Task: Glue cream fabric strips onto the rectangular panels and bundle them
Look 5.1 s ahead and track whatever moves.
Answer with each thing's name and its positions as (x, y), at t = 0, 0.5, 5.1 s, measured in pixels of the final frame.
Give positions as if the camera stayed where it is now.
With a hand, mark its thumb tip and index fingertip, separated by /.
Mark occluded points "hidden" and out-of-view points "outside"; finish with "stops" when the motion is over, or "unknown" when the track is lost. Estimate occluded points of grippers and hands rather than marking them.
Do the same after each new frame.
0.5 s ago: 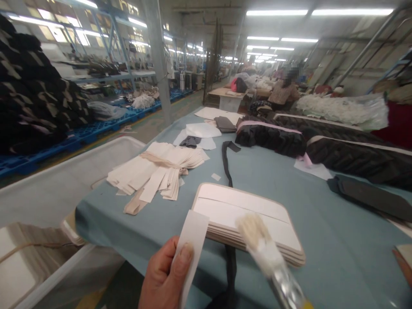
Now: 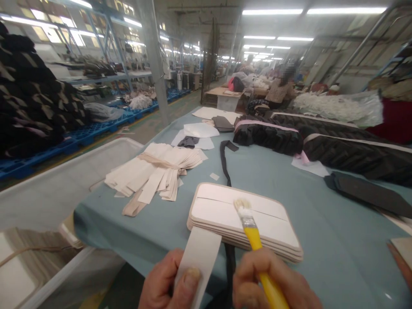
cream fabric strip: (196, 262) (203, 276) hidden

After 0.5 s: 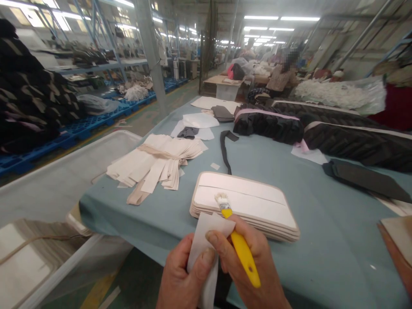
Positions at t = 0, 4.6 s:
left hand: (214, 245)/(215, 244) (138, 196)/(146, 197)

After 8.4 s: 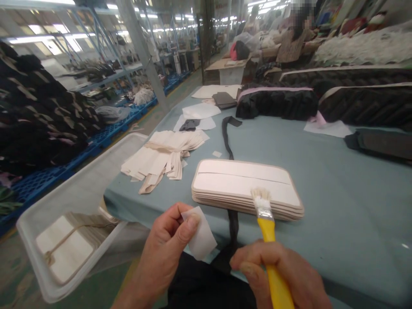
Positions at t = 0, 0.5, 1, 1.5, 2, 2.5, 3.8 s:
yellow-handled glue brush: (268, 240) (269, 229) (231, 180) (214, 157) (214, 158) (215, 159) (237, 157)
cream fabric strip: (200, 233) (227, 240) (207, 199) (210, 180) (211, 176) (210, 175) (221, 174)
left hand: (197, 215)/(194, 228) (225, 219)/(218, 232) (191, 188)/(195, 196) (189, 180)/(192, 179) (191, 179)/(194, 178) (192, 176)/(196, 174) (197, 176)/(202, 175)
right hand: (244, 253)/(244, 265) (245, 238)/(257, 255) unknown

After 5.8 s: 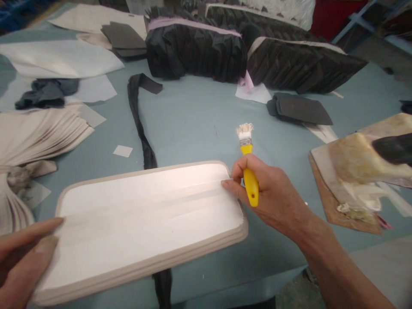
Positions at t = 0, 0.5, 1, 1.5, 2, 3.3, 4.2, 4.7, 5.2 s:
yellow-handled glue brush: (248, 163) (271, 158) (255, 168) (211, 178) (188, 173) hidden (204, 219) (210, 218) (211, 218)
cream fabric strip: (147, 209) (152, 207) (157, 205) (135, 214) (161, 203) (167, 214) (166, 217) (158, 218) (157, 219)
right hand: (229, 181)/(237, 181) (245, 176)/(257, 177) (227, 185)/(235, 185) (187, 200)/(189, 205) (179, 201)/(180, 204) unknown

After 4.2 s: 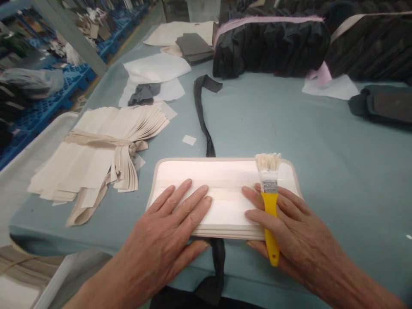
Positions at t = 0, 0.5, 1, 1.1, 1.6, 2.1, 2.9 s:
cream fabric strip: (225, 197) (217, 196) (217, 197) (217, 197) (221, 191) stops
left hand: (205, 239)/(210, 204) (168, 232)/(177, 204) (164, 228)/(174, 202) (165, 221)/(174, 201) (139, 215)/(141, 184) (162, 228)/(167, 192) (126, 228)/(132, 207)

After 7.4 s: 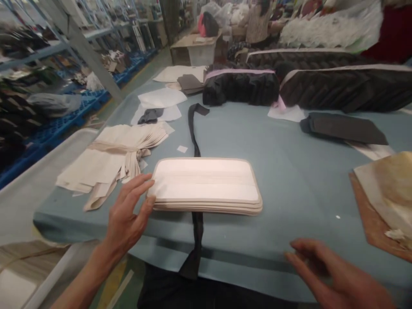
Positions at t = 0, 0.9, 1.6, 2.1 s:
left hand: (150, 196)/(154, 182) (192, 208)/(193, 172) (195, 207)/(194, 176) (195, 208)/(195, 178)
right hand: (286, 249)/(291, 241) (198, 165)/(211, 169) (197, 168)/(211, 169) (200, 171)/(211, 169)

